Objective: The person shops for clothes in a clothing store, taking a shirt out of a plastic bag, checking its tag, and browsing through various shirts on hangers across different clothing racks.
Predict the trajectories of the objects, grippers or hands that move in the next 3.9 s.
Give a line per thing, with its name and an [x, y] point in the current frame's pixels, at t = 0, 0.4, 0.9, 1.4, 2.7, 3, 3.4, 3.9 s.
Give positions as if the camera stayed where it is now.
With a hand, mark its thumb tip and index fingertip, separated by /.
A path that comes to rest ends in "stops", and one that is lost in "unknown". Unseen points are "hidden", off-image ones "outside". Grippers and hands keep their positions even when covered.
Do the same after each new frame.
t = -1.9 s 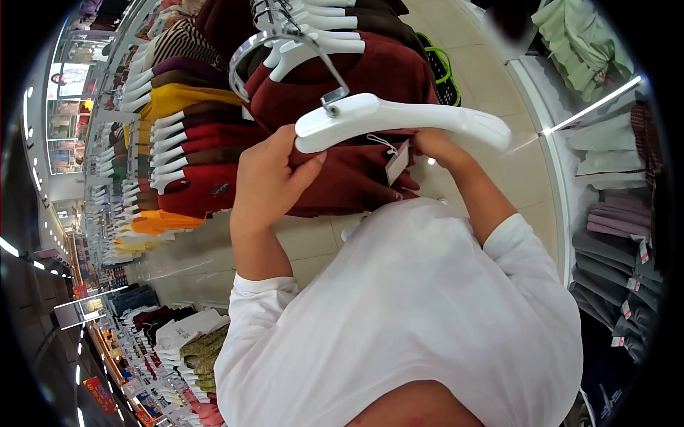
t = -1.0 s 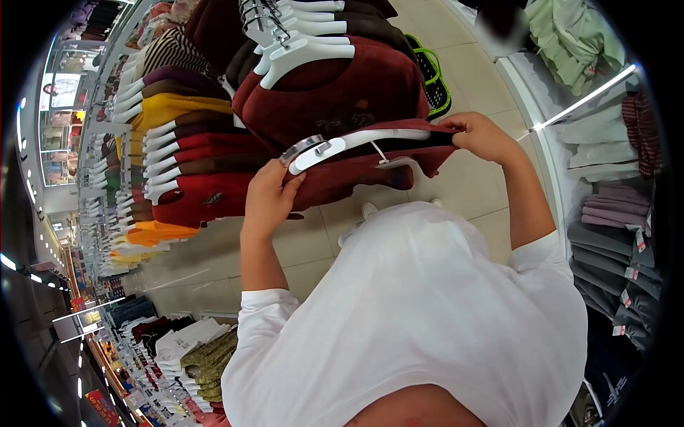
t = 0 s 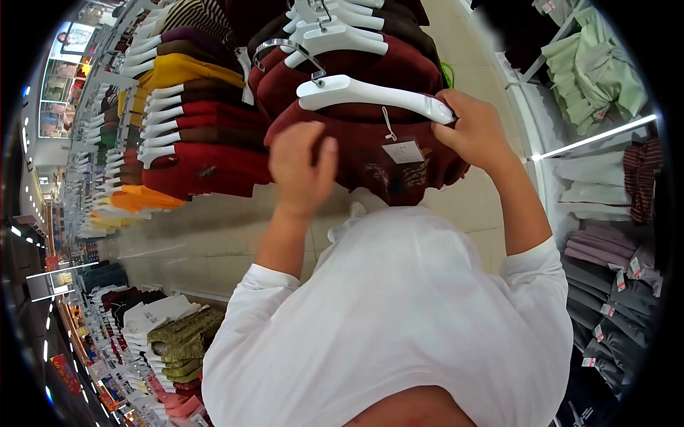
maroon printed shirt on white hanger: [369, 149] [358, 129] [382, 142] [382, 153] [384, 148] [387, 141] [386, 121] [389, 116]
left hand: [338, 142]/[322, 118] [396, 150]/[395, 144] [364, 120]/[363, 107] [333, 121]/[321, 99] [335, 109]/[314, 73] [309, 137]/[296, 122] [284, 112]/[268, 102] [280, 113]/[264, 102]
right hand: [441, 124]/[440, 106] [440, 120]/[439, 100] [446, 127]/[445, 107] [452, 133]/[450, 110] [443, 116]/[450, 106] [438, 105]/[443, 95] [408, 79]/[411, 70] [393, 87]/[404, 76]

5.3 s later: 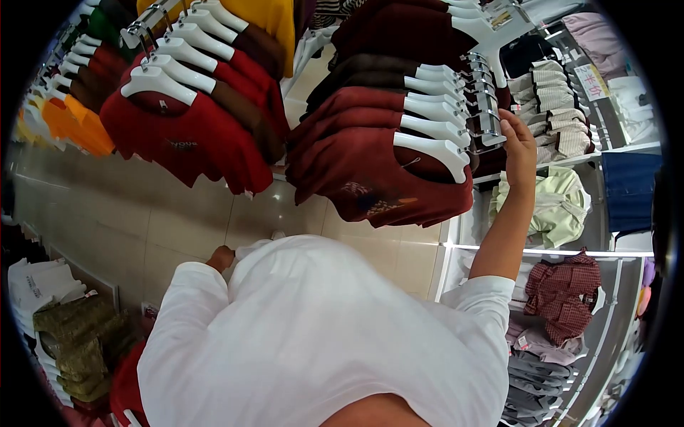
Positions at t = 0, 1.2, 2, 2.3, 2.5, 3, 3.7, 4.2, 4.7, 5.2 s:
brown printed shirt on white hanger: [246, 115] [246, 115] [246, 115] [246, 111] [243, 110] [262, 107] [353, 200] [345, 273] [230, 260] [139, 263]
left hand: [233, 258]/[232, 261] [251, 283]/[246, 289] [197, 284]/[198, 286] [181, 290]/[184, 293] [176, 283]/[181, 286] [175, 272]/[179, 276] [205, 262]/[206, 266] [233, 255]/[232, 252] [184, 266]/[184, 253] [116, 280]/[98, 268]
right hand: [503, 121]/[498, 111] [491, 128]/[491, 113] [230, 82]/[231, 67] [195, 86]/[202, 70] [190, 88]/[205, 79] [236, 73]/[252, 73] [448, 245]/[452, 236] [378, 285]/[384, 271] [255, 266]/[255, 253] [118, 262]/[118, 251]

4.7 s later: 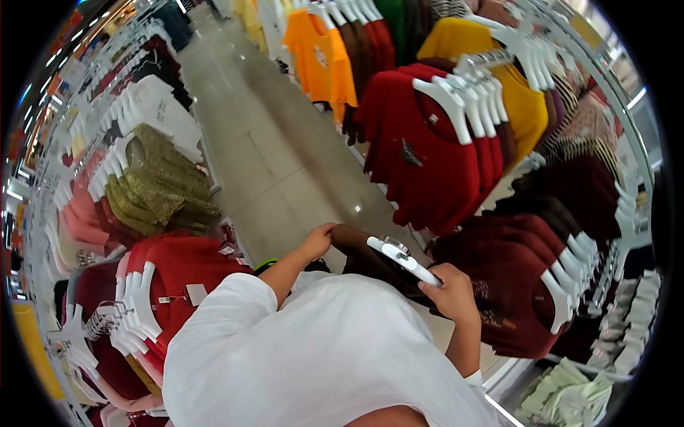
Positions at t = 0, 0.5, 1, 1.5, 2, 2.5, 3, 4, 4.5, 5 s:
brown printed shirt on white hanger: [374, 264] [315, 205] [292, 174] [268, 123] [290, 86] [312, 85] [293, 83] [326, 70] [332, 68] [332, 68]
orange T-shirt on white hanger: [320, 60] [320, 60] [320, 60] [320, 60] [320, 60] [321, 55] [268, 66] [233, 112] [236, 96] [240, 96]
left hand: [333, 235]/[340, 226] [266, 188]/[257, 164] [240, 146]/[233, 132] [238, 91]/[235, 77] [300, 17]/[304, 19] [318, 12]/[323, 16] [229, 26]/[234, 27] [197, 64]/[200, 66] [211, 57]/[213, 58] [211, 56]/[214, 57]
right hand: [423, 285]/[429, 277] [314, 184]/[320, 177] [279, 142]/[287, 134] [278, 82]/[285, 82] [318, 65]/[322, 66] [333, 61]/[338, 61] [319, 40]/[323, 39] [318, 23]/[328, 29] outside outside

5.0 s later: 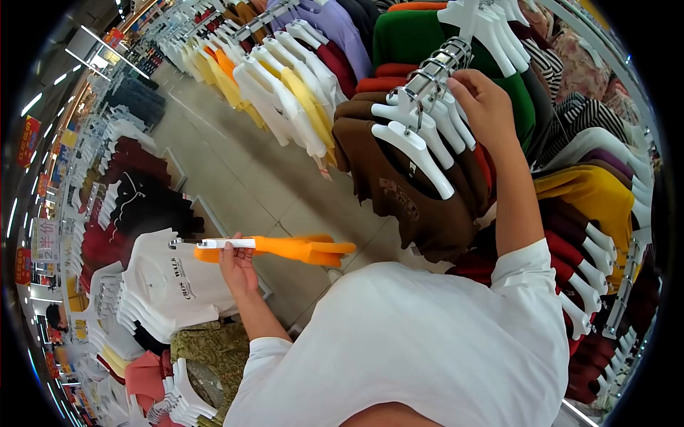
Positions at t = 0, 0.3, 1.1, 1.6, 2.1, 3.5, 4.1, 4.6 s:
orange T-shirt on white hanger: [283, 250] [285, 253] [287, 249] [284, 249] [279, 253] [250, 220] [224, 201] [209, 173]
left hand: [225, 243]/[229, 237] [227, 243]/[231, 236] [231, 243]/[232, 236] [235, 242]/[238, 234] [235, 245]/[237, 239] [204, 210]/[208, 205] [188, 185]/[195, 179] [192, 150]/[198, 146]
right hand: [450, 83]/[450, 81] [446, 83]/[448, 83] [460, 67]/[463, 59] [407, 81]/[399, 70] [410, 77]/[396, 62] [398, 87]/[406, 65] [205, 185]/[203, 175] [210, 152]/[210, 147]

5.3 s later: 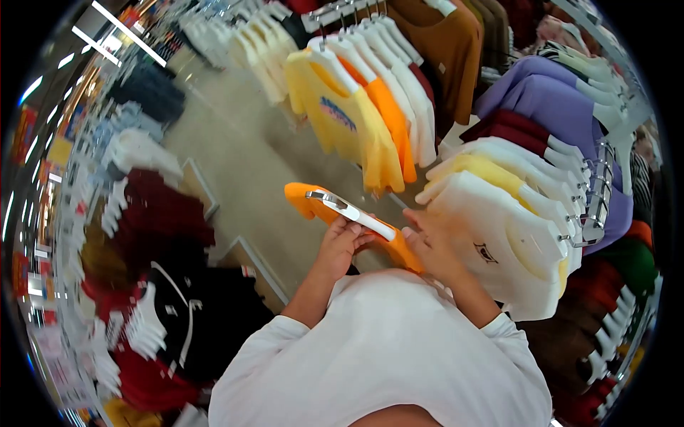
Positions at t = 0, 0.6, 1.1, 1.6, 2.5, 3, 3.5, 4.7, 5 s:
orange T-shirt on white hanger: [358, 222] [294, 166] [282, 154] [307, 130] [348, 115] [352, 126] stops
yellow printed T-shirt on white hanger: [340, 117] [342, 118] [352, 135] [421, 262] [422, 302] [447, 309] [457, 313] [463, 315] [463, 319]
left hand: [357, 224]/[363, 213] [277, 164]/[287, 156] [256, 138]/[273, 128] [284, 95]/[301, 88] [333, 70]/[348, 67] [334, 79]/[343, 73] [339, 24]/outside [347, 13]/[323, 11] [383, 24]/outside
right hand: [406, 233]/[408, 212] [325, 75]/[343, 63] [342, 96]/[360, 90] [439, 257]/[451, 256] [461, 317]/[469, 310] [484, 326]/[488, 319] [490, 336]/[493, 330] [494, 337]/[499, 332] [494, 340]/[499, 337]

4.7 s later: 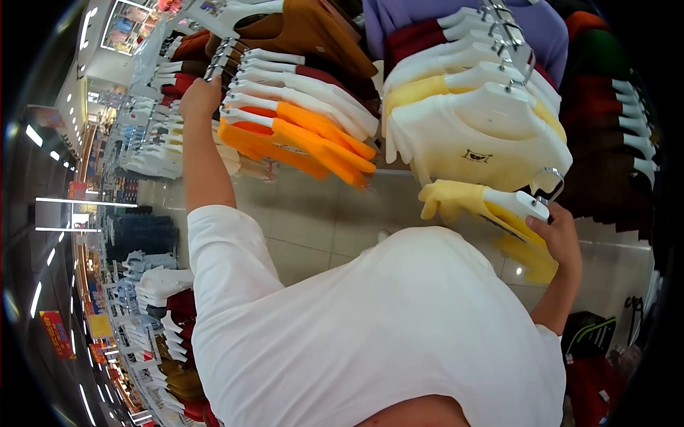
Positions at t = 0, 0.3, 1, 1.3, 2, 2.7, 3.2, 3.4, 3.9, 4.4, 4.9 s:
yellow printed T-shirt on white hanger: [497, 222] [497, 226] [514, 233] [529, 238] [539, 227] [480, 150] [476, 148] stops
white shirt with small black print on white hanger: [479, 147] [479, 147] [486, 150] [485, 147] [401, 181] [393, 212] [413, 222] [421, 222] [439, 229] [421, 227] [321, 235]
left hand: [217, 76]/[202, 88] [241, 64]/[216, 54] [455, 122]/[442, 100] [452, 122]/[442, 105] [323, 203]/[317, 194] [323, 235]/[318, 227] [347, 234]/[343, 226] [356, 233]/[352, 225] [379, 244]/[372, 235] [354, 248]/[346, 238] [262, 257]/[256, 248]
right hand: [531, 221]/[533, 213] [532, 223]/[537, 218] [556, 234]/[557, 225] [575, 246]/[576, 236] [581, 210]/[579, 201] [514, 110]/[508, 98] [527, 93]/[520, 81] [543, 57]/[536, 39] [531, 43]/[519, 24] [504, 135]/[490, 113] [323, 235]/[326, 217]

